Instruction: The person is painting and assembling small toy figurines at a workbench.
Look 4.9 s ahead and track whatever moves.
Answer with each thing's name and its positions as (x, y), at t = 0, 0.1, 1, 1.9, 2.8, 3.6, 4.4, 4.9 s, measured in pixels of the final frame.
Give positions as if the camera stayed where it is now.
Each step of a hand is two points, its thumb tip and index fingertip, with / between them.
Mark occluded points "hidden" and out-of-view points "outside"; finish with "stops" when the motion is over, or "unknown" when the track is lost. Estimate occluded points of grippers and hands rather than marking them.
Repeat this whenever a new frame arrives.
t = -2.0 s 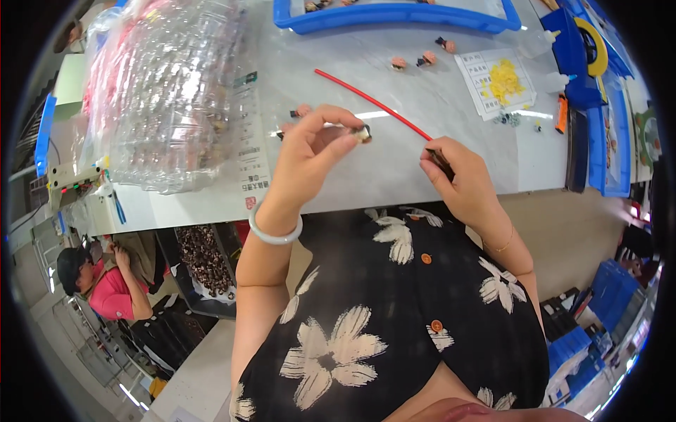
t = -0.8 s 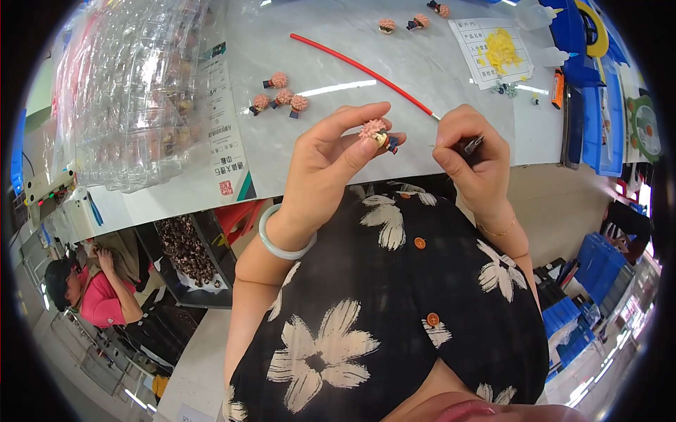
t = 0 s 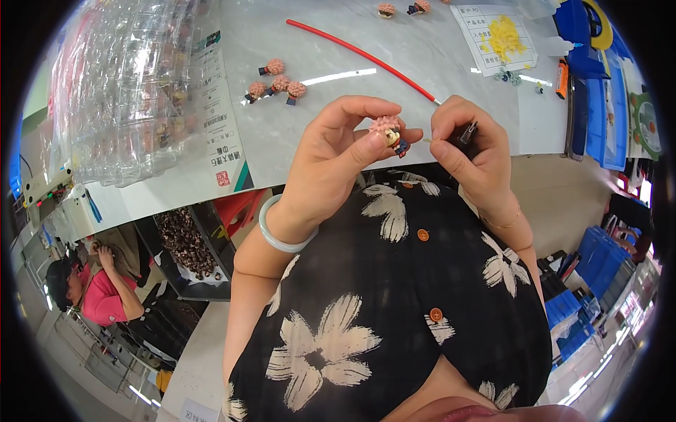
pink-haired toy figurine: (390, 135) (391, 139) (394, 144) (403, 167) (407, 174) (407, 173) (408, 165) (414, 164)
black utility knife: (464, 136) (460, 136) (463, 158) (432, 182) (435, 187) (435, 188) (448, 178) (472, 162)
left hand: (379, 134)/(390, 109) (385, 140)/(393, 112) (392, 145)/(399, 116) (409, 191)/(406, 138) (413, 202)/(413, 143) (413, 199)/(414, 145) (417, 191)/(418, 140) (419, 188)/(419, 139)
right hand: (431, 148)/(440, 138) (427, 147)/(438, 138) (458, 135)/(454, 130) (410, 187)/(444, 173) (420, 193)/(451, 181) (420, 194)/(451, 183) (427, 179)/(451, 161) (436, 157)/(441, 149)

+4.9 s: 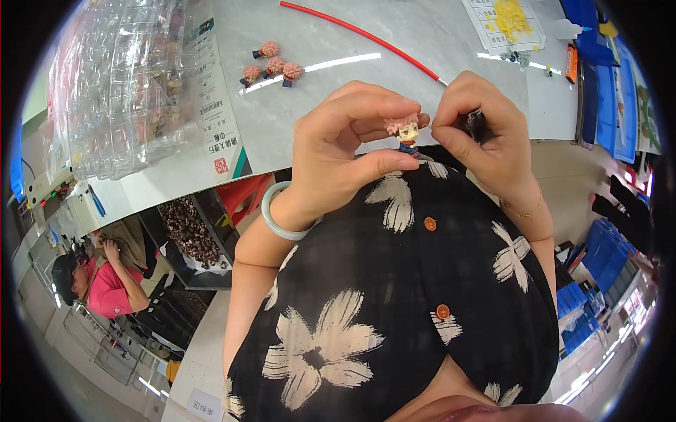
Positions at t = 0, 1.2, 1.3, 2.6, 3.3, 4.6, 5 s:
black utility knife: (475, 124) hidden hidden (468, 69) (492, 74) stops
orange lighter: (571, 63) (571, 63) (571, 63) (571, 63) (574, 64) (79, 333) (84, 352)
left hand: (414, 165)/(411, 105) (435, 111)/(394, 16) (394, 90)/(359, 14) (315, 86)/(298, 23) (270, 96)/(220, 45) (69, 361)/(81, 362) (86, 374)/(78, 363)

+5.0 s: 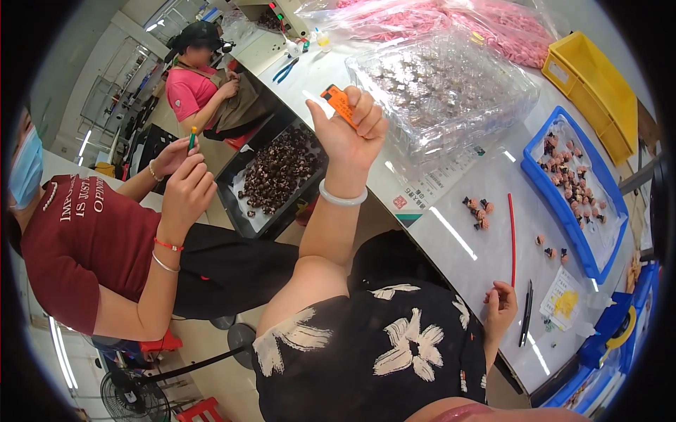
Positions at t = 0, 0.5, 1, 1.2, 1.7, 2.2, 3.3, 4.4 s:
orange lighter: (341, 107) (313, 115) (355, 117) (355, 117) (355, 117) hidden hidden hidden
pink-haired toy figurine: (470, 204) (470, 204) (470, 204) (470, 204) (486, 214) (493, 255) (491, 258) (506, 266)
left hand: (308, 94)/(351, 102) (284, 127)/(317, 107) (359, 109)/(394, 103) (466, 185)/(475, 180) (482, 218)/(492, 207) (489, 259)/(505, 246) (499, 267)/(508, 243) (509, 272)/(519, 258)
right hand: (493, 290)/(495, 284) (495, 293)/(496, 286) (496, 275)/(497, 269) (496, 275)/(497, 269) (493, 273)/(495, 267) (491, 273)/(493, 267) (495, 270)/(498, 265) (504, 278)/(507, 272)

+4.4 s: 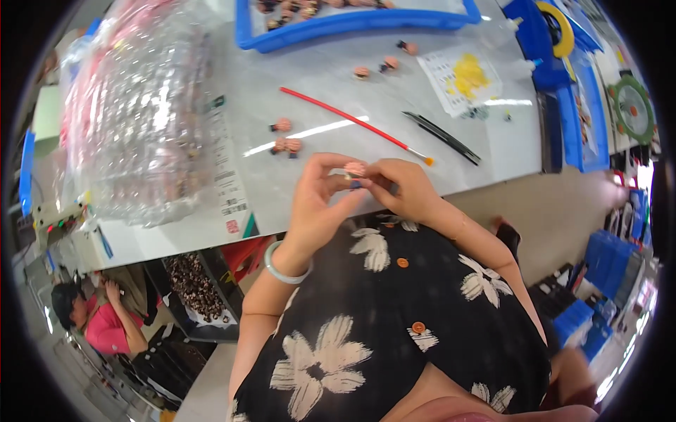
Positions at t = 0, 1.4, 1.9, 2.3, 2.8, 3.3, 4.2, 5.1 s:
pink-haired toy figurine: (355, 174) (340, 201) (344, 204) (340, 201) (346, 206) (353, 198) (358, 202) (359, 200)
left hand: (360, 193)/(349, 162) (345, 238)/(316, 190) (348, 244)/(319, 198) (343, 233)/(312, 197) (351, 244)/(318, 198) (354, 229)/(331, 192) (360, 240)/(333, 193) (358, 227)/(340, 193)

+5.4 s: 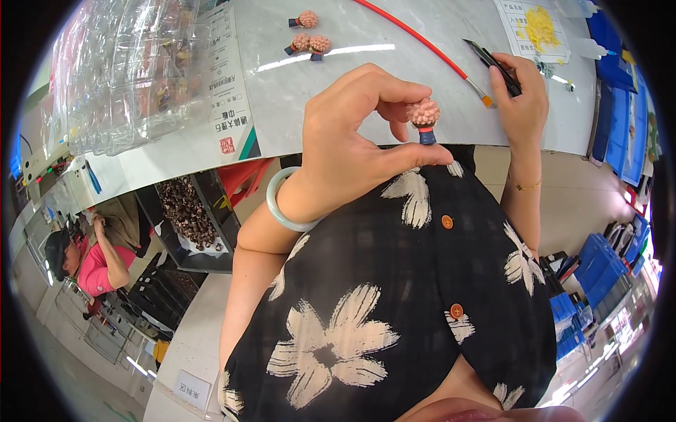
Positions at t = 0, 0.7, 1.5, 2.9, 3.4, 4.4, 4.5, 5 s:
pink-haired toy figurine: (304, 20) (304, 20) (304, 20) (378, 36) (437, 100) (455, 124) (456, 125) (470, 137)
left hand: (431, 157)/(419, 91) (435, 166)/(421, 95) (434, 165)/(423, 84) (343, 17)/outside (442, 139)/(445, 63) (457, 149)/(474, 97) (456, 150)/(474, 100) (467, 160)/(486, 107)
right hand: (496, 69)/(498, 57) (495, 68)/(497, 57) (496, 68)/(498, 57) (509, 72)/(512, 61) (514, 68)/(518, 58) (484, 134)/(491, 127) (485, 132)/(492, 125) (505, 129)/(511, 125)

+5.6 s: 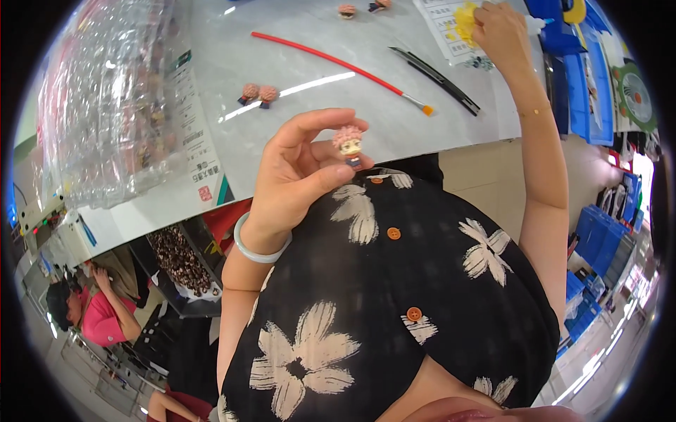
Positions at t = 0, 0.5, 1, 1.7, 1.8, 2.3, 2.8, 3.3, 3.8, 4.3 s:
black utility knife: (437, 79) (437, 79) (437, 79) (415, 57) (415, 58) (459, 104) (492, 129) (475, 145) (460, 149) (455, 155)
pink-haired toy figurine: (350, 147) (333, 143) (317, 118) (336, 109) (335, 111) (329, 111) (340, 111) (346, 116) (343, 124) (340, 125)
left hand: (351, 170)/(345, 115) (339, 176)/(333, 110) (333, 153)/(316, 77) (344, 144)/(335, 75) (344, 146)/(329, 80) (339, 144)/(324, 82) (351, 144)/(335, 84) (355, 146)/(337, 86) (352, 149)/(338, 94) (349, 147)/(332, 99)
right hand: (482, 26)/(486, 27) (473, 38)/(481, 37) (419, 65)/(419, 47) (420, 66)/(419, 49) (421, 67)/(420, 48) (456, 83)/(447, 51) (441, 130)/(433, 110) (410, 157)/(414, 127) (385, 161)/(391, 134) (380, 163)/(389, 136)

